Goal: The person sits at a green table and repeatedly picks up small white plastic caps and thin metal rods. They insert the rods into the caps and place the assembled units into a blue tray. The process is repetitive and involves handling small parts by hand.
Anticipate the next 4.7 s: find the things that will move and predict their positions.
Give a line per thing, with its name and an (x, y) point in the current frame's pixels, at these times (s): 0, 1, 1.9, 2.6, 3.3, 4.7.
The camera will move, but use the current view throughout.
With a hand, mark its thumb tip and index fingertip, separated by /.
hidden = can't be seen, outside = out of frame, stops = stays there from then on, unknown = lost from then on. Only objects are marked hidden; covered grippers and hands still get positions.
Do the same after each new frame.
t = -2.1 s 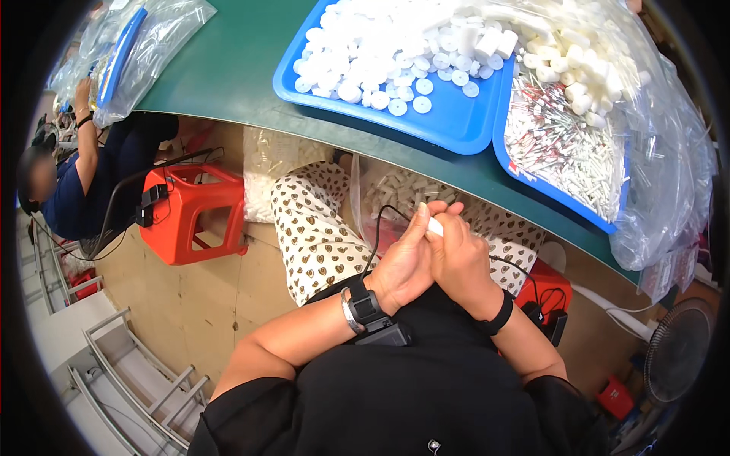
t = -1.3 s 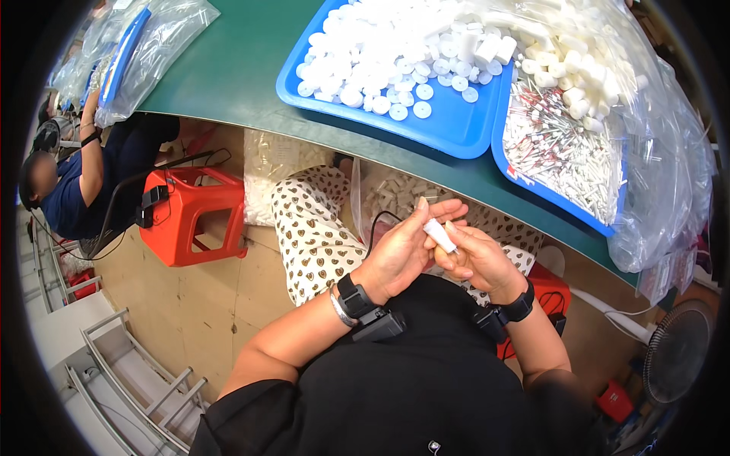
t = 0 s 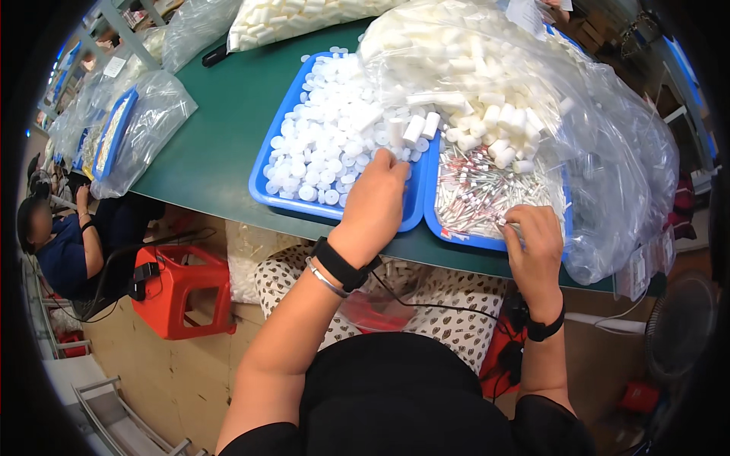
thin white rod with wires: hidden (439, 273) (437, 277) (434, 282) stops
left hand: (402, 190)/(406, 171) (395, 261)/(414, 247) (405, 264)/(423, 259) (395, 256)/(417, 260) (392, 255)/(417, 263) (407, 269)/(423, 270)
right hand: (507, 226)/(512, 221) (448, 280)/(455, 278) (447, 279)/(455, 281) (439, 291)/(448, 290) (443, 288)/(447, 291) (463, 277)/(464, 269)

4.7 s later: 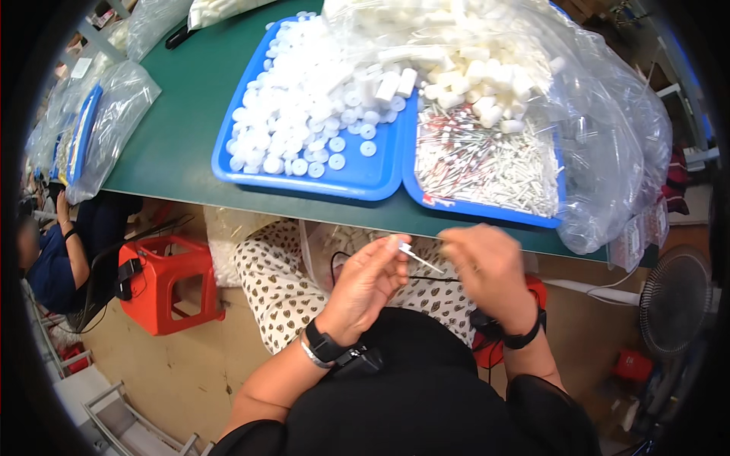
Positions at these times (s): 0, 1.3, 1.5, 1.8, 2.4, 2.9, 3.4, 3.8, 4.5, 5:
round white plastic cap: (398, 244) (408, 238) (401, 236) (402, 230) (394, 226) (410, 249) (414, 251) hidden hidden (380, 246)
thin white rod with wires: (421, 260) (424, 241) (416, 244) (420, 239) (420, 243) (424, 273) (431, 274) (428, 271) (422, 266) (430, 253)
white foam cylinder: (511, 125) (511, 125) (511, 125) (511, 125) (523, 132) (436, 246) (421, 273) (416, 260) (404, 261) (409, 250)
left hand: (389, 241)/(406, 241) (403, 243)/(412, 221) (396, 238)/(407, 218) (392, 228)/(412, 222) (380, 225)/(402, 214) (401, 248)/(418, 240) (405, 250)/(420, 247) (422, 266)/(422, 230) (393, 239)/(409, 251) (397, 232)/(408, 236)
right hand: (451, 248)/(452, 239) (437, 243)/(435, 240) (427, 250)/(423, 246) (421, 252)/(418, 230) (523, 143)/(523, 131) (432, 253)/(423, 239) (429, 265)/(424, 261) (433, 275)/(432, 262) (548, 149)/(552, 131) (439, 270)/(438, 245)

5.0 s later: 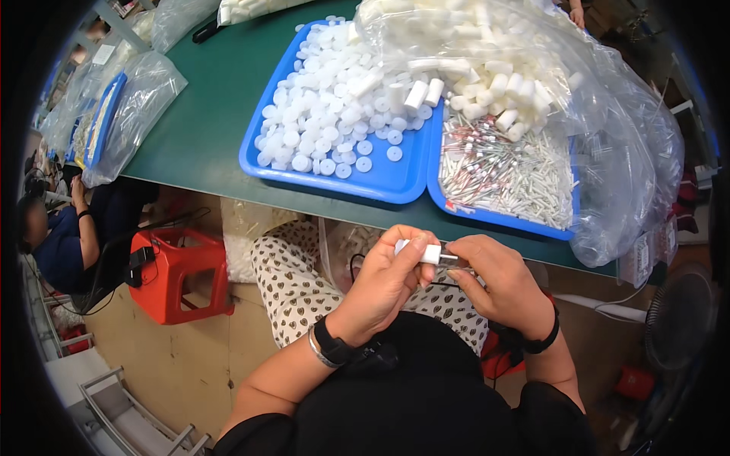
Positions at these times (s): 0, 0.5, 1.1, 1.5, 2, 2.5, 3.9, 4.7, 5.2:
white foam cylinder: (428, 253) (414, 252) (426, 269) (419, 270) (411, 267) (405, 262) (406, 261) hidden hidden
left hand: (417, 235)/(428, 240) (414, 243)/(416, 240) (422, 261)/(438, 228) (407, 255)/(437, 235) (389, 246)/(423, 234) (378, 244)/(417, 236) (358, 244)/(383, 245) (397, 163)/(399, 147) (404, 220)/(426, 214)
right hand: (456, 273)/(456, 250) (443, 273)/(443, 249) (421, 278)/(420, 258) (419, 275)/(423, 262) (410, 276)/(411, 255) (401, 267)/(402, 258) (410, 248)/(398, 270) (500, 193)/(495, 188) (504, 234)/(507, 221)

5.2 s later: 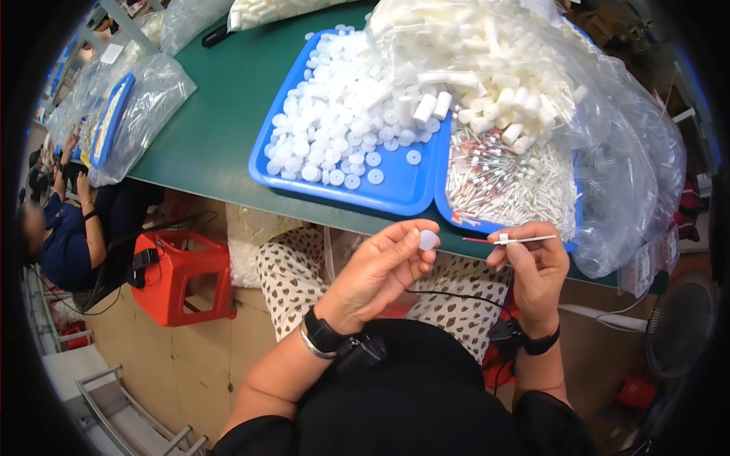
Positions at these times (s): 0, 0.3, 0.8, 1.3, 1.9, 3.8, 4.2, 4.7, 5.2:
round white plastic cap: (427, 239) (425, 254) (425, 256) (429, 257) (416, 250) (434, 258) (433, 262) (430, 261) (437, 254)
thin white rod with wires: (510, 241) (472, 254) (466, 257) (441, 260) (435, 268) (442, 264) (449, 278) (445, 278) (454, 276)
white foam cylinder: (522, 144) (522, 144) (522, 144) (522, 144) (522, 144) (522, 144) (522, 144) (519, 145) (470, 253)
left hand: (413, 231)/(434, 226) (410, 246)/(432, 242) (413, 250)/(430, 243) (419, 256)/(434, 250) (401, 246)/(419, 244) (426, 260)/(437, 248) (422, 255)/(441, 251) (420, 254)/(439, 252) (424, 251)/(449, 240)
right hand: (509, 246)/(512, 234) (470, 259)/(469, 248) (462, 264)/(463, 253) (453, 269)/(450, 261) (506, 235)/(506, 225) (446, 276)/(448, 265) (551, 171)/(542, 160) (526, 158)/(526, 143) (469, 267)/(472, 241)

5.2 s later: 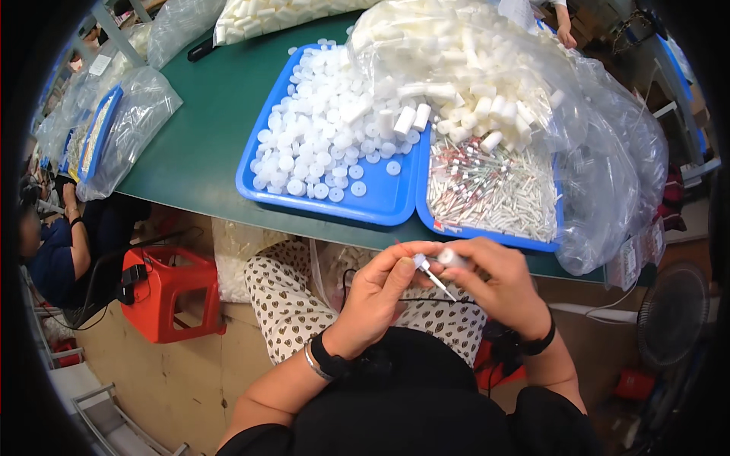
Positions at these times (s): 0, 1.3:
round white plastic cap: (420, 261) (399, 281)
thin white rod with wires: (437, 282) (441, 299)
white foam cylinder: (452, 259) (419, 290)
left hand: (407, 259)/(431, 247) (414, 274)/(426, 278)
right hand: (452, 272)/(453, 247) (522, 189)/(521, 169)

